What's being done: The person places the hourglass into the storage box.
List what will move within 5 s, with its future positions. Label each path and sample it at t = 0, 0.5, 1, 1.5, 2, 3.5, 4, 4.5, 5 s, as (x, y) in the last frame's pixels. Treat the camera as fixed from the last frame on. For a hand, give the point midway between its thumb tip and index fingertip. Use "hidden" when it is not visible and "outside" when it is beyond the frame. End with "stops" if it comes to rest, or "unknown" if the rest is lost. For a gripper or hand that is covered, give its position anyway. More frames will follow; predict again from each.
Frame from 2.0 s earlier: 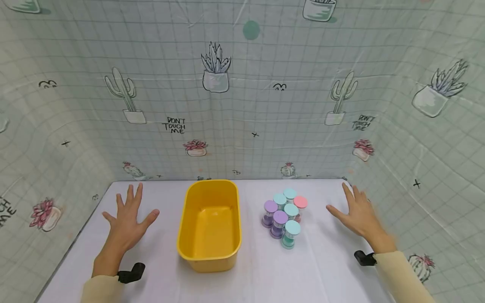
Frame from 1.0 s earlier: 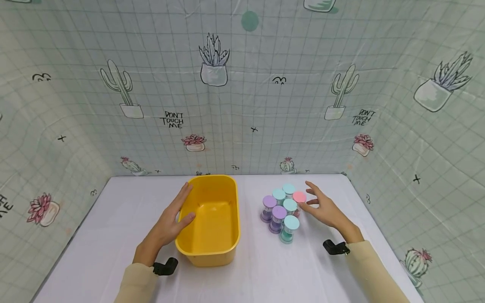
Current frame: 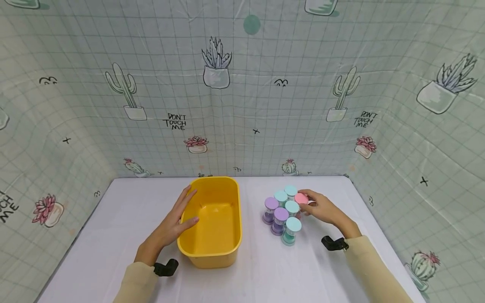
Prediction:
pink hourglass: (300, 205) (303, 202) (304, 184) (280, 167) (233, 176) (208, 203) stops
right hand: (298, 198) (303, 193) (303, 175) (280, 159) (233, 170) (206, 196) (206, 194) (224, 177) (257, 177)

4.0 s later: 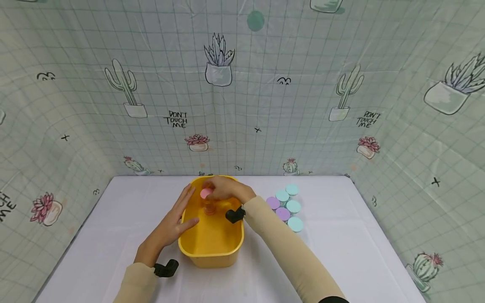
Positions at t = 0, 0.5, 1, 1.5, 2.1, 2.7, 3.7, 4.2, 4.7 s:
teal hourglass: (292, 193) (292, 193) (292, 193) (292, 193) (292, 193) (293, 194) (286, 174) (264, 168) (235, 170)
right hand: (206, 192) (225, 176) (259, 176) (291, 182) (291, 187) (291, 189) (284, 168) (263, 163) (235, 166)

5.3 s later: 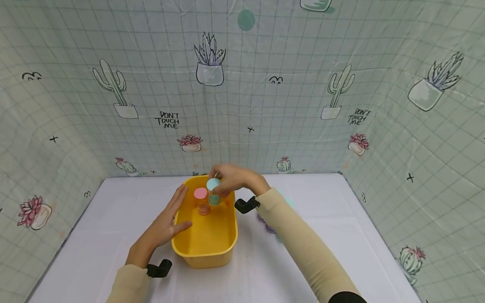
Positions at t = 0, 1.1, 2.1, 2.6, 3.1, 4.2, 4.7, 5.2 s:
teal hourglass: (214, 192) (216, 201) stops
right hand: (214, 187) (216, 197) (216, 194) (222, 179) (255, 185) (272, 199) stops

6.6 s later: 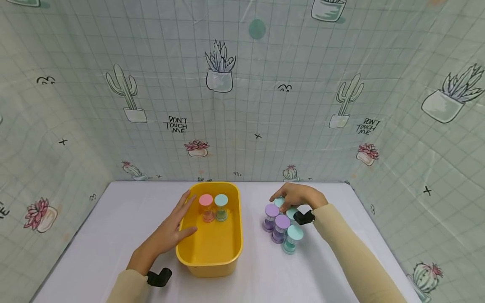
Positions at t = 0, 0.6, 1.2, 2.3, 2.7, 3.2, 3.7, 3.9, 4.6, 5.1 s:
teal hourglass: (280, 205) (280, 205) (280, 183) (208, 215) (207, 225) stops
right hand: (277, 206) (277, 206) (276, 181) (207, 211) (206, 222) (204, 220) (204, 217) (205, 217) (259, 182) (272, 201)

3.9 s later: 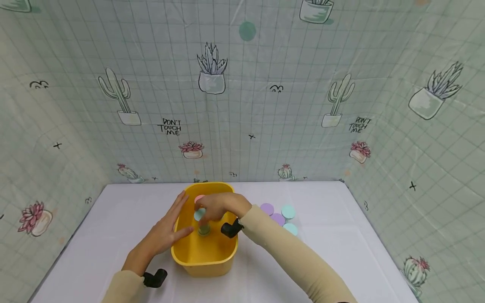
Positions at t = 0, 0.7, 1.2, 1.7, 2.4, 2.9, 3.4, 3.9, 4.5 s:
right hand: (200, 218) (254, 182) (267, 200) (264, 209) (264, 210) (264, 210) (264, 212) (262, 213) (259, 216)

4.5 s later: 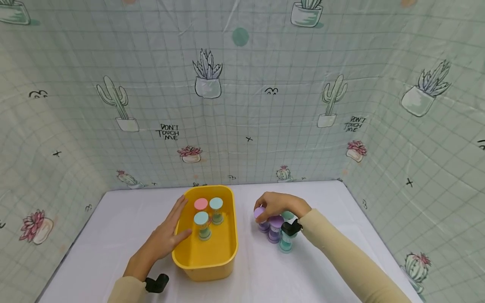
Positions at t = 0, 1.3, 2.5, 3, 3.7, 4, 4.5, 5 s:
purple hourglass: (261, 219) (259, 208) (221, 197) (215, 214) (216, 224) stops
right hand: (258, 217) (259, 204) (220, 193) (213, 212) (216, 222) (214, 224) (210, 217) (212, 217)

